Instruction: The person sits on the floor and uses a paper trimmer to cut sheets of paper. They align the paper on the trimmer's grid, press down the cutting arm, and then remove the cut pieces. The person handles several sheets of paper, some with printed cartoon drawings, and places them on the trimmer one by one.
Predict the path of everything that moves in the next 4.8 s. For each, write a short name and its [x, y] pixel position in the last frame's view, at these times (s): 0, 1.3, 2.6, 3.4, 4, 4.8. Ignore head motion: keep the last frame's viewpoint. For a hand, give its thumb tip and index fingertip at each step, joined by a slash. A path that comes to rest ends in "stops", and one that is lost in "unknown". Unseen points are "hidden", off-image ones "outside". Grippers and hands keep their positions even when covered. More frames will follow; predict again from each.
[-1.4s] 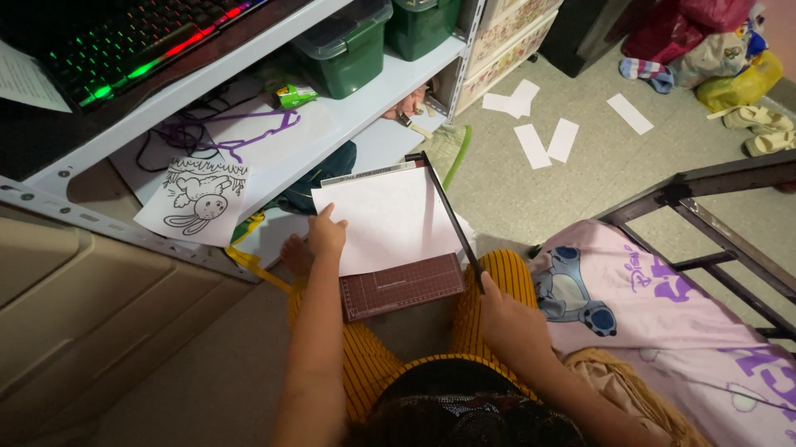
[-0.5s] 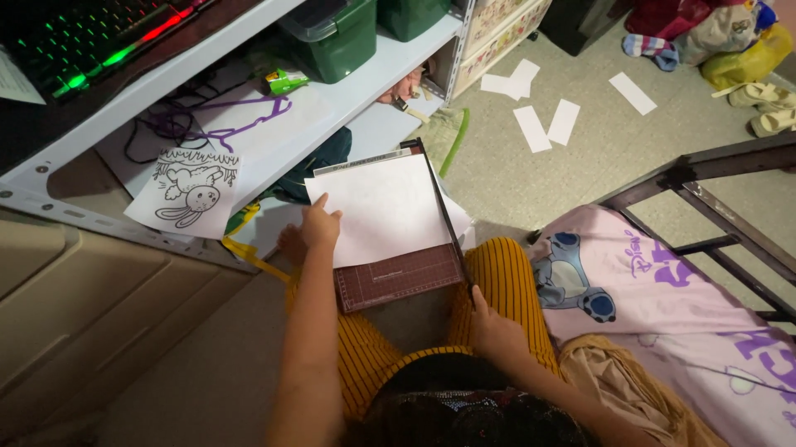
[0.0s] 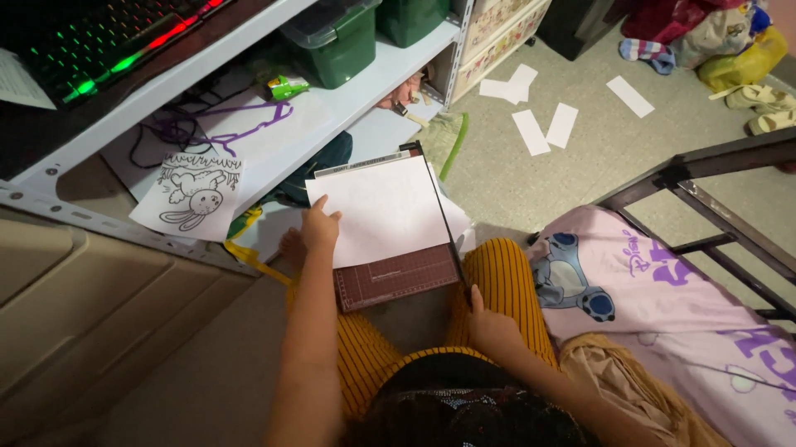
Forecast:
stack of white cartoon coloring sheets: [379, 211] [365, 244] [357, 237] [373, 237] [361, 221] [356, 240]
left hand: [336, 211]/[325, 196] [323, 248]/[308, 241] [314, 253]/[295, 229] [343, 259]/[325, 240] [314, 262]/[303, 255] [304, 271]/[241, 266]
right hand: [472, 321]/[478, 286] [425, 250]/[443, 210] [398, 235]/[398, 228] [398, 252]/[406, 230] [400, 233]/[406, 219] [405, 242]/[406, 248]

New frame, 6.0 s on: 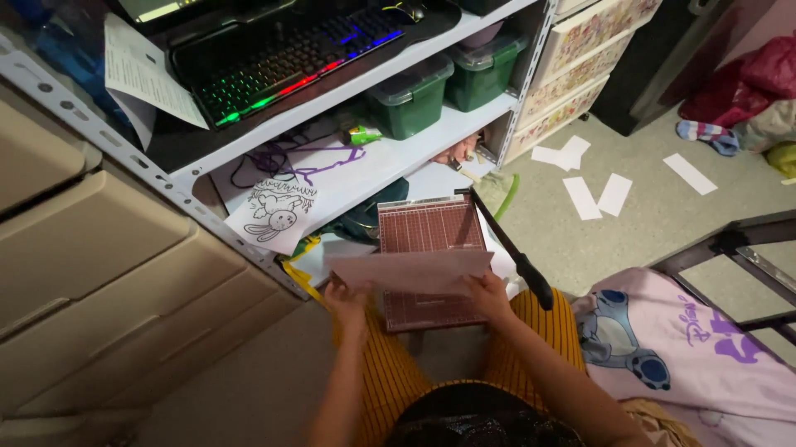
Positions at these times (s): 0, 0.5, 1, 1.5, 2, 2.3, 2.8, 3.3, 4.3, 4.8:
stack of white cartoon coloring sheets: [410, 271] [386, 248] [423, 274] [428, 265] [398, 247] [400, 238] [436, 276] [426, 282] [418, 252] [405, 266]
left hand: [367, 278]/[335, 276] [372, 266]/[361, 268] [393, 285]/[384, 273] [397, 282]/[389, 267] [399, 283]/[392, 273] [426, 287]/[428, 270] [391, 272]/[384, 243] [412, 275]/[424, 268] [416, 296]/[415, 290] [380, 293]/[374, 285]
right hand: [467, 277]/[462, 263] [465, 267]/[467, 251] [469, 282]/[466, 276] [472, 281]/[468, 271] [469, 280]/[471, 272] [454, 275]/[458, 272] [478, 269]/[471, 260] [465, 284]/[462, 278] [463, 279]/[463, 273] [461, 299]/[458, 291]

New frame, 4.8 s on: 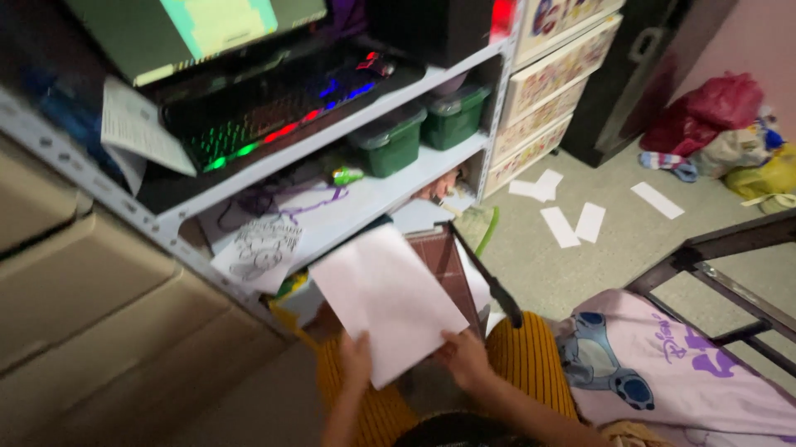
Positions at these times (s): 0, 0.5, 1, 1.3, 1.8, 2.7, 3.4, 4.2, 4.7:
stack of white cartoon coloring sheets: [388, 302] [386, 331] [391, 323] [404, 315] [417, 304] [413, 280] [417, 281] [405, 282] [406, 282]
left hand: [365, 331]/[360, 323] [346, 343]/[345, 325] [327, 340]/[330, 331] [351, 339]/[348, 330] [364, 317]/[348, 300] [356, 285]/[346, 259] [410, 269]/[409, 247] [449, 261]/[445, 242] [447, 261]/[446, 241]
right hand: [443, 332]/[441, 324] [425, 303]/[427, 306] [427, 302]/[430, 306] [443, 310]/[452, 310] [452, 311]/[460, 318] [455, 303]/[462, 312] [457, 304]/[468, 312] [458, 304]/[460, 308] [457, 304]/[458, 309]

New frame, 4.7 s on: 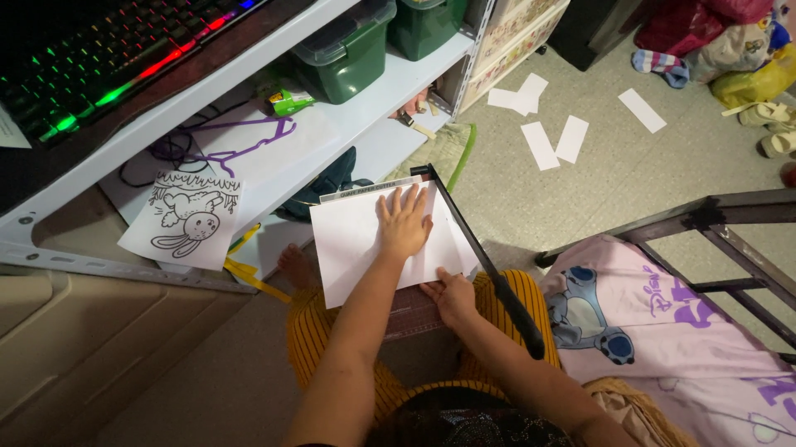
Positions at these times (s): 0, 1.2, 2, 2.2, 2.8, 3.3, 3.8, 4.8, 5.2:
black cutting arm of the paper trimmer: [481, 255] [485, 220] [475, 240] [471, 244] [469, 247] [473, 233] [472, 220] [466, 254] [463, 255]
left hand: [428, 218]/[425, 191] [434, 217]/[433, 186] [445, 219]/[430, 184] [446, 217]/[433, 183] [446, 217]/[432, 183] [444, 220]/[431, 185] [441, 222]/[430, 184] [447, 218]/[433, 183] [447, 219]/[434, 182]
right hand: [441, 266]/[441, 268] [503, 244]/[520, 236] [515, 309]/[514, 275] [512, 329]/[509, 285] [510, 348]/[507, 299] [511, 303]/[512, 276] [506, 271]/[516, 264] [508, 368]/[500, 317] [497, 368]/[495, 325]

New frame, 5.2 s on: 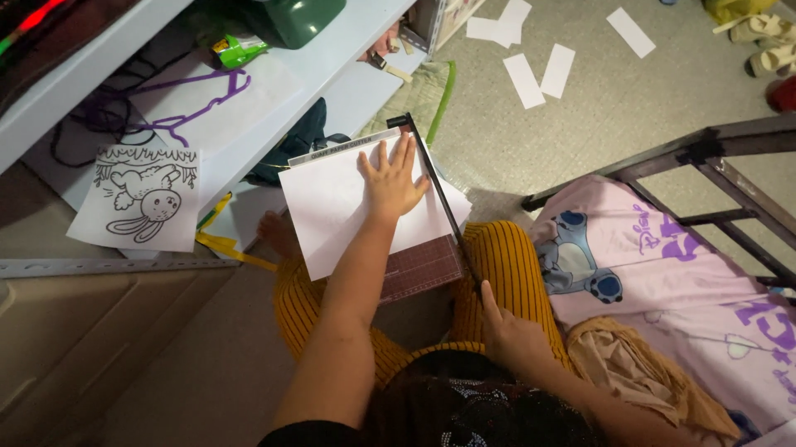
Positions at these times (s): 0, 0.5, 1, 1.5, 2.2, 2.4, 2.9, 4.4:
black cutting arm of the paper trimmer: [449, 215] [459, 229] [451, 219] [451, 213] [448, 215] [448, 217] [472, 239] [454, 238]
left hand: [430, 177]/[412, 137] [426, 174]/[413, 140] [426, 173]/[413, 142] [427, 173]/[413, 142] [428, 172]/[413, 142] [425, 182]/[415, 149] [426, 179]/[418, 167] [427, 197]/[416, 164]
right hand: [489, 326]/[486, 284] [491, 316]/[497, 270] [496, 321]/[489, 264] [487, 320]/[485, 271] [488, 325]/[481, 275] [484, 321]/[469, 283] [487, 321]/[484, 270] [474, 317]/[471, 279]

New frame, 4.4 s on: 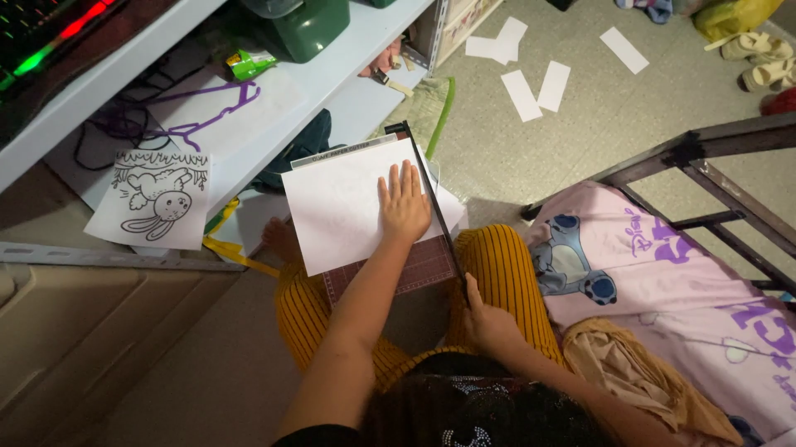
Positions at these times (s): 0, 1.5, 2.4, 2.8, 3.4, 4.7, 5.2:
stack of white cartoon coloring sheets: [361, 206] [362, 207] [364, 204] [357, 228] [393, 276] [625, 277] [638, 289]
black cutting arm of the paper trimmer: [440, 220] [444, 224] [445, 232] [450, 244] stops
left hand: [424, 198]/[413, 167] [424, 200]/[414, 168] [324, 228]/[294, 225] [283, 261]/[279, 273] [311, 276]/[311, 268] [384, 251]/[374, 229] [391, 256]/[379, 234]
right hand: [469, 314]/[466, 276] [470, 316]/[465, 273] [457, 315]/[464, 284] [481, 251]/[450, 263] [455, 273]/[447, 252] [598, 310]/[600, 305] outside

